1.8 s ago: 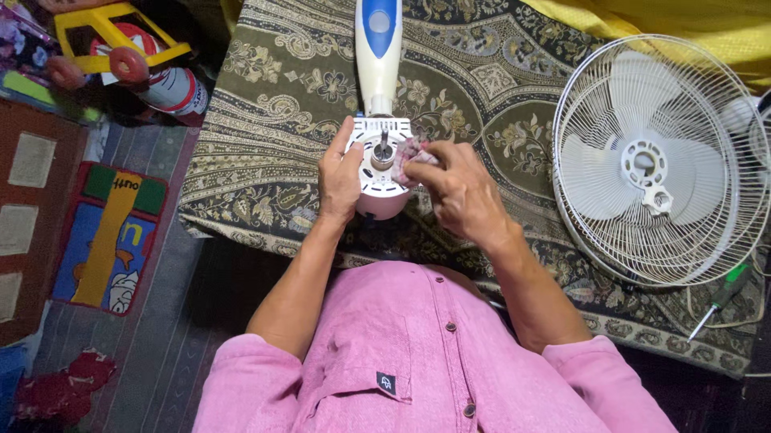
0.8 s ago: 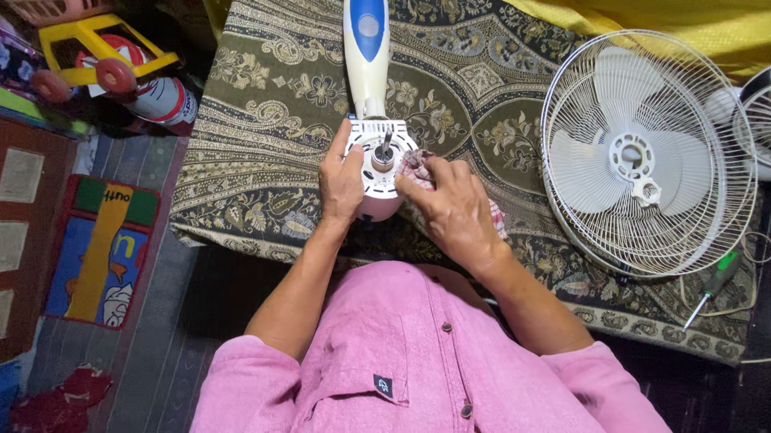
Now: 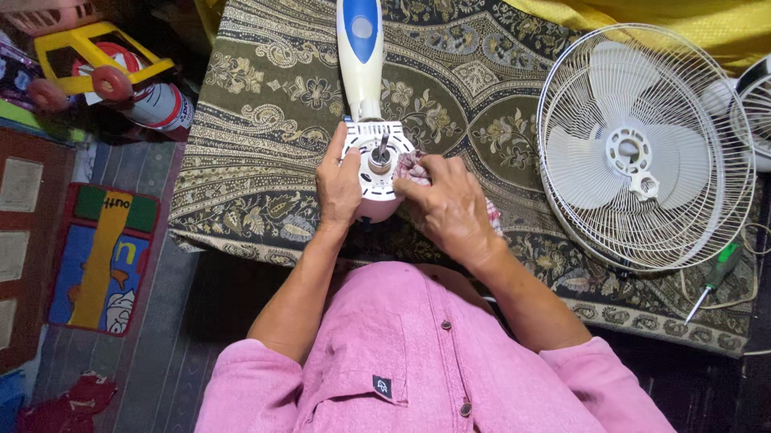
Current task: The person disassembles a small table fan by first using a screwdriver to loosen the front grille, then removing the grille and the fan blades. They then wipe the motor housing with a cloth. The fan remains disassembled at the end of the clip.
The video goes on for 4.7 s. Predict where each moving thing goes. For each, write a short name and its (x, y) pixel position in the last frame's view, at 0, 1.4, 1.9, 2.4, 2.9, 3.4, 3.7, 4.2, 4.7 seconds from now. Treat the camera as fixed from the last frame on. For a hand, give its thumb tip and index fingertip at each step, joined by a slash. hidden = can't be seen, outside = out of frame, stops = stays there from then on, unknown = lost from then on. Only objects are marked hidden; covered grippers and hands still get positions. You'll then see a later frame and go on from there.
pink and white cloth: (412, 170) (417, 156) (412, 174) (406, 155) (405, 131) (404, 133) (415, 138) (411, 142) (407, 177)
right hand: (413, 200)/(397, 187) (435, 165)/(420, 145) (418, 196)/(408, 179) (426, 175)/(391, 164) (400, 148)/(389, 127) (407, 160)/(391, 149) (410, 168)/(404, 152) (415, 166)/(398, 155) (408, 190)/(394, 173)

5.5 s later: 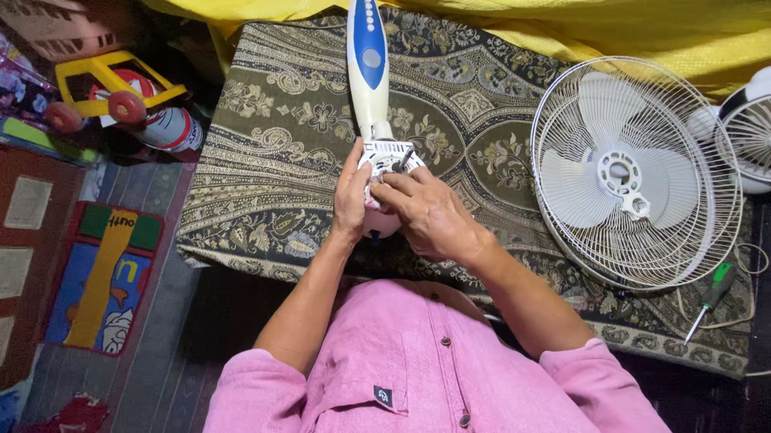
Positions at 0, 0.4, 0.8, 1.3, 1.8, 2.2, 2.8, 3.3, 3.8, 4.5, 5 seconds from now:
pink and white cloth: (377, 200) (372, 204) (406, 201) (421, 131) (385, 146) (375, 151) (380, 145) (377, 149) (389, 136) (372, 153) (389, 140)
right hand: (400, 209)/(372, 186) (394, 214)/(370, 194) (427, 228)/(406, 199) (440, 107)/(415, 97) (414, 162)/(383, 157) (414, 161)/(376, 165) (402, 158)/(371, 160) (412, 168)/(377, 165) (407, 149)/(381, 149) (408, 165)/(369, 170) (414, 150)/(382, 153)

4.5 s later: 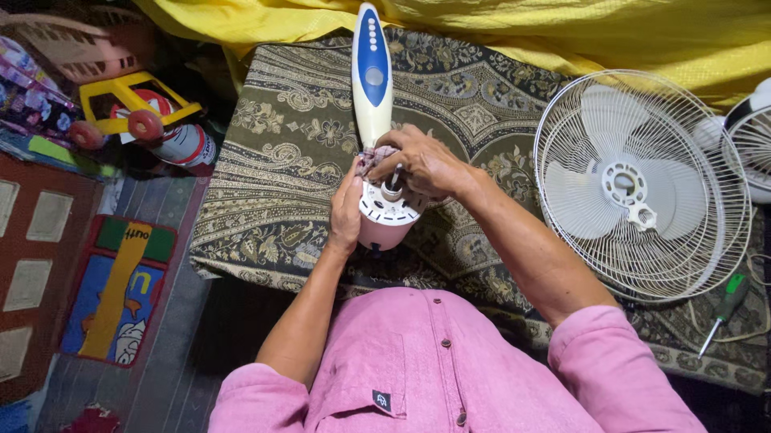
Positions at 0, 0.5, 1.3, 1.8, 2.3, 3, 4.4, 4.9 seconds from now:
pink and white cloth: (376, 162) (392, 150) (425, 164) (426, 177) (435, 188) (424, 184) (438, 216) (467, 247)
right hand: (410, 174)/(373, 178) (416, 160)/(385, 163) (430, 174)/(415, 164) (442, 198)/(417, 178) (459, 210)/(428, 192) (453, 207)/(416, 187) (379, 196)/(380, 166) (404, 252)/(381, 217)

